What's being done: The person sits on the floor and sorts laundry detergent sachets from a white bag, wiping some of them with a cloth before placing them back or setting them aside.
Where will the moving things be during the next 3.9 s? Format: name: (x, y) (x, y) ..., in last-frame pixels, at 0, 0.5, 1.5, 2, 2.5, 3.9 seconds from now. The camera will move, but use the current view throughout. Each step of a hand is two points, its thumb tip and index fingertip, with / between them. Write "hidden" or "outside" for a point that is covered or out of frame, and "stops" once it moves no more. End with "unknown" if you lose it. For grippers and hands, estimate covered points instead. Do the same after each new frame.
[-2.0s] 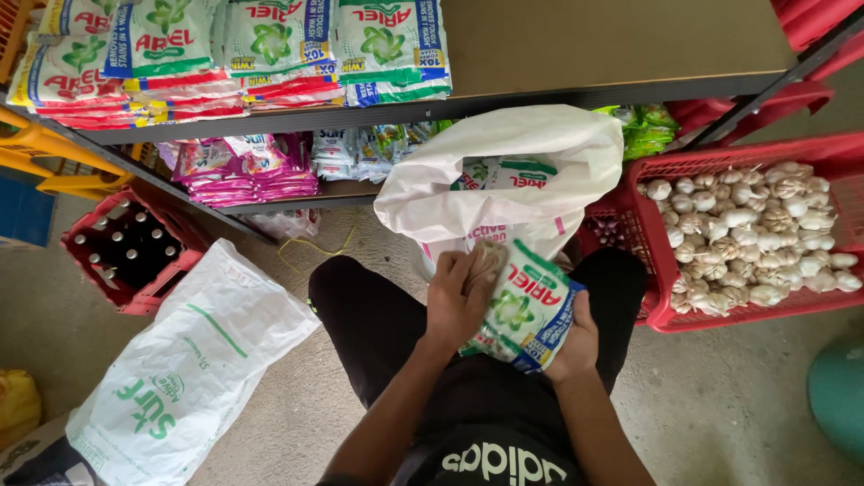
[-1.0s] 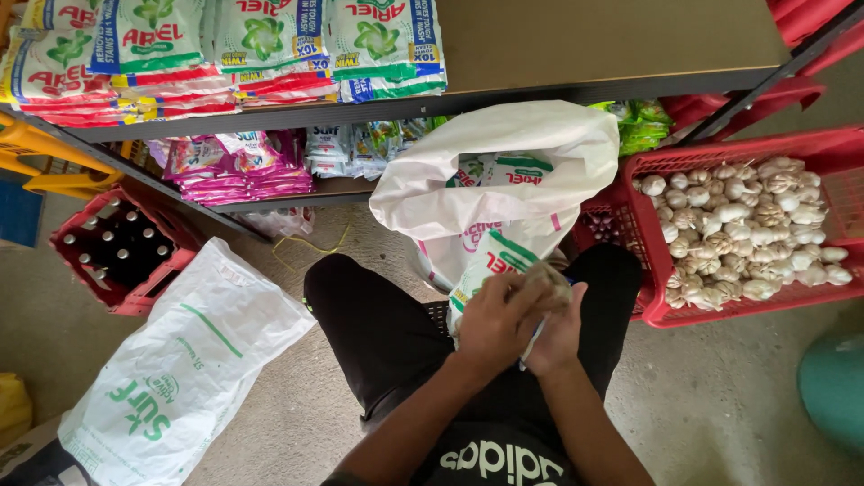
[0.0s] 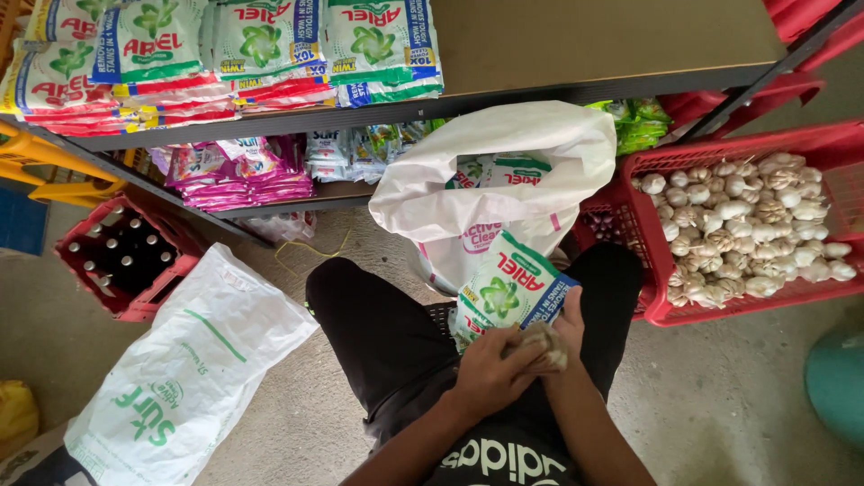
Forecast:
strip of Ariel detergent sachets: (508, 294) (494, 313) (499, 320) (486, 323) (490, 327) (506, 323)
brownish wiping cloth: (543, 348) (477, 328) (478, 338) (461, 345) (467, 356) (489, 305)
left hand: (539, 361)/(541, 341) (483, 342)/(472, 319) (490, 363)/(476, 327) (474, 366)/(458, 337) (480, 370)/(466, 339) (497, 322)/(485, 298)
right hand: (577, 291)/(531, 281) (533, 309)/(502, 294) (539, 313)/(502, 301) (485, 339)/(474, 320) (485, 342)/(476, 322) (554, 305)/(509, 298)

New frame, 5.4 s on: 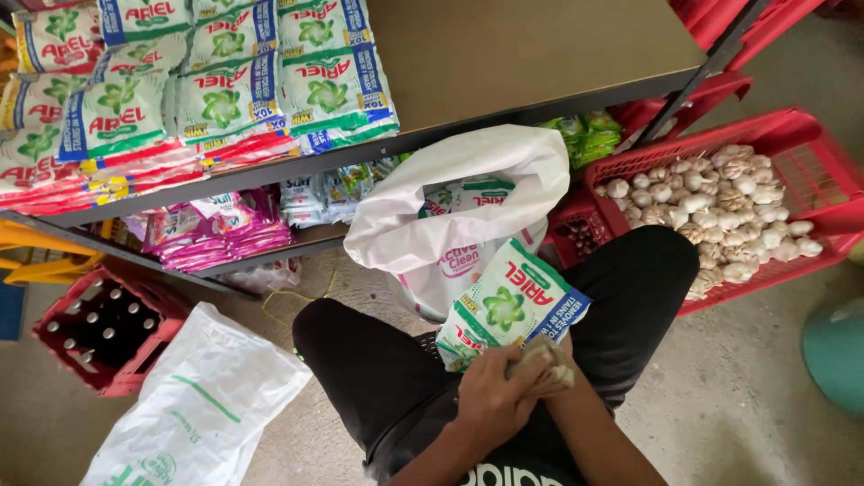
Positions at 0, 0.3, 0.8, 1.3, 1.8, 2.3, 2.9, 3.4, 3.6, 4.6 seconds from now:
strip of Ariel detergent sachets: (510, 308) (520, 318) (501, 329) (503, 341) (501, 339) (498, 341) (498, 335) (508, 312) (507, 307) (494, 290)
brownish wiping cloth: (547, 366) (469, 312) (441, 312) (458, 326) (456, 322) (460, 318) (467, 315) (492, 304) (463, 305) (445, 316)
left hand: (538, 380)/(543, 352) (469, 327)/(463, 300) (450, 322)/(440, 295) (468, 333)/(459, 297) (468, 330)/(456, 299) (467, 338)/(456, 305) (468, 334)/(468, 305) (499, 318)/(497, 294) (469, 299)/(459, 276) (452, 303)/(436, 271)
right hand: (529, 323)/(493, 335) (530, 324)/(495, 337) (548, 315)/(510, 327) (560, 314)/(521, 324) (569, 315)/(530, 326) (575, 312)/(535, 323) (585, 314)/(546, 325) (551, 309)/(516, 326) (531, 282)/(495, 301) (557, 231)/(515, 229)

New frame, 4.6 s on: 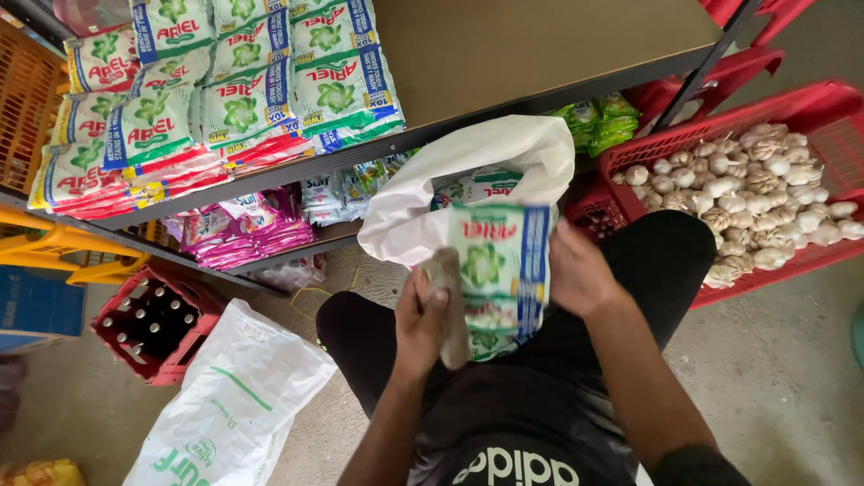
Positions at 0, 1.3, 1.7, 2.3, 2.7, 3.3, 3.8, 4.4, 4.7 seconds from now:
strip of Ariel detergent sachets: (497, 277) (479, 274) (472, 278) (470, 280) (473, 276) (473, 286) (466, 284) (452, 285) (457, 279)
brownish wiping cloth: (447, 304) (445, 253) (462, 307) (484, 292) (482, 290) (446, 331) (473, 307) (491, 286) (487, 303)
left hand: (453, 290)/(438, 260) (455, 267)/(435, 243) (462, 316)/(459, 299) (482, 293)/(501, 285) (484, 298)/(497, 287) (447, 344)/(444, 318) (475, 324)/(474, 295) (488, 309)/(489, 274) (479, 322)/(481, 292)
right hand: (558, 216)/(517, 216) (522, 256)/(480, 266) (532, 255)/(482, 267) (538, 283)/(492, 288) (530, 284)/(476, 296) (539, 279)/(476, 281) (528, 280)/(477, 279) (512, 282)/(473, 282) (524, 273)/(482, 284)

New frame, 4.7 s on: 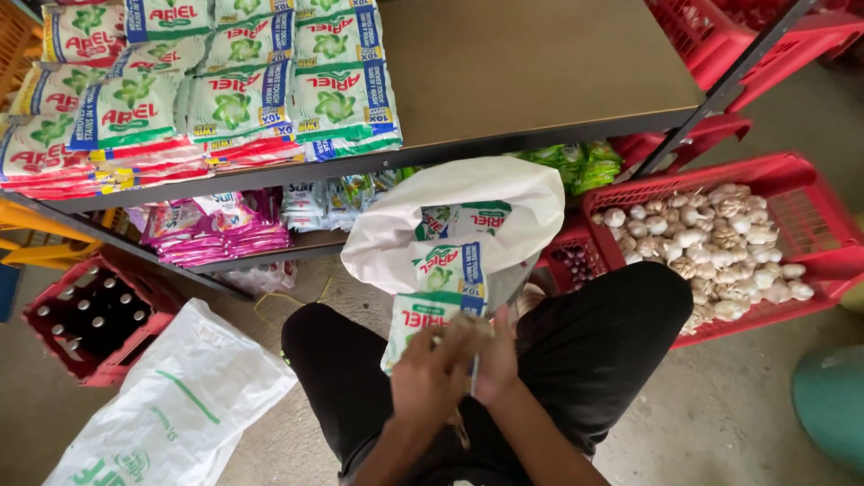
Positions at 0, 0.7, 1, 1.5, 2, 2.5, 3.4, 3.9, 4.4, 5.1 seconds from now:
strip of Ariel detergent sachets: (437, 308) (458, 310) (432, 313) (427, 307) (458, 305) (454, 308) (463, 308) (467, 310) (465, 312) (456, 330)
brownish wiping cloth: (467, 337) (458, 337) (457, 332) (472, 318) (449, 302) (465, 358) (422, 306) (409, 388) (409, 377) (400, 372)
left hand: (456, 356)/(462, 325) (456, 354)/(455, 328) (459, 353)/(457, 319) (475, 333)/(476, 309) (445, 322)/(445, 293) (465, 369)/(467, 347) (427, 318)/(424, 295) (410, 369)/(420, 343) (415, 358)/(415, 321) (403, 362)/(393, 324)
right hand: (503, 309)/(461, 315) (522, 308)/(470, 296) (499, 319)/(451, 321) (494, 317)/(473, 307) (502, 306)/(461, 299) (511, 303)/(478, 296) (535, 291)/(485, 279) (537, 294)/(489, 285) (515, 332)/(489, 337) (519, 319)/(496, 322)

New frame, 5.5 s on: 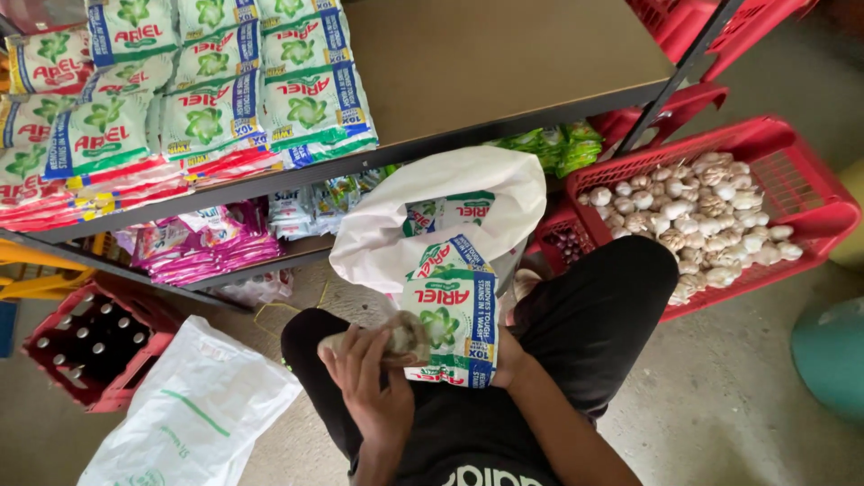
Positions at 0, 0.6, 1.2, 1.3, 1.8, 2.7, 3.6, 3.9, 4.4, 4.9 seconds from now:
strip of Ariel detergent sachets: (451, 315) (448, 307) (450, 309) (453, 303) (452, 303) (443, 312) (458, 325) (463, 329) (466, 320) (454, 325)
brownish wiping cloth: (387, 343) (405, 338) (405, 338) (424, 338) (428, 336) (395, 387) (412, 384) (379, 370) (418, 354) (429, 347)
left hand: (395, 360)/(390, 333) (422, 346)/(438, 329) (418, 347)/(433, 326) (439, 350)/(455, 335) (443, 338)/(453, 326) (394, 367)/(387, 362) (416, 375)/(415, 369) (398, 361)/(381, 335) (415, 373)/(407, 346) (426, 370)/(417, 345)
right hand: (499, 306)/(470, 314) (486, 300)/(447, 315) (494, 292)/(450, 299) (493, 291)/(449, 298) (505, 287)/(462, 289) (525, 287)/(459, 281) (536, 338)/(471, 344) (534, 339)/(475, 343) (551, 330)/(487, 329) (521, 340)/(461, 351)

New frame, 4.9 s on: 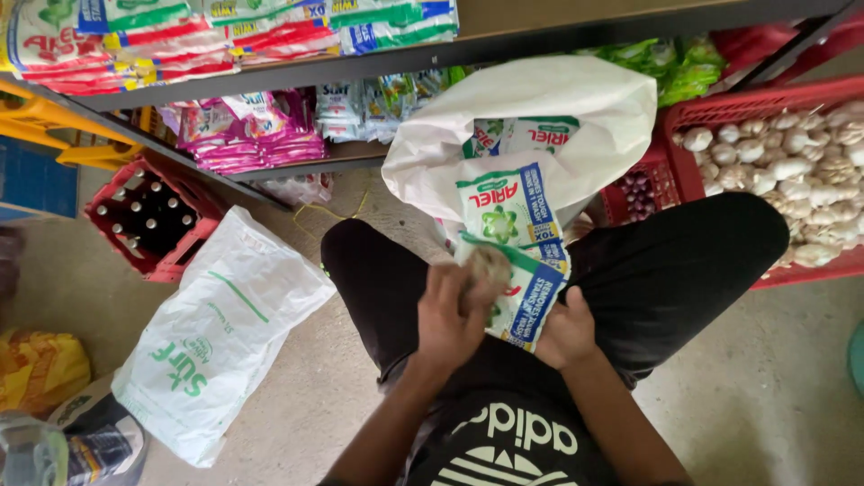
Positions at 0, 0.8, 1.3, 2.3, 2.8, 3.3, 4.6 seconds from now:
strip of Ariel detergent sachets: (513, 257) (507, 241) (500, 243) (509, 249) (514, 247) (518, 248) (521, 250)
brownish wiping cloth: (486, 275) (552, 317) (549, 288) (482, 296) (463, 325) (463, 303) (500, 284)
left hand: (479, 298)/(474, 272) (537, 341)/(543, 308) (541, 307)/(539, 272) (481, 309)/(468, 289) (463, 325)/(462, 292) (471, 277)/(457, 247) (516, 290)/(538, 281)
right hand: (584, 286)/(516, 285) (602, 261)/(526, 269) (600, 260)/(532, 262) (609, 249)/(524, 238) (611, 233)/(533, 231) (612, 273)/(530, 281) (626, 278)/(536, 268)

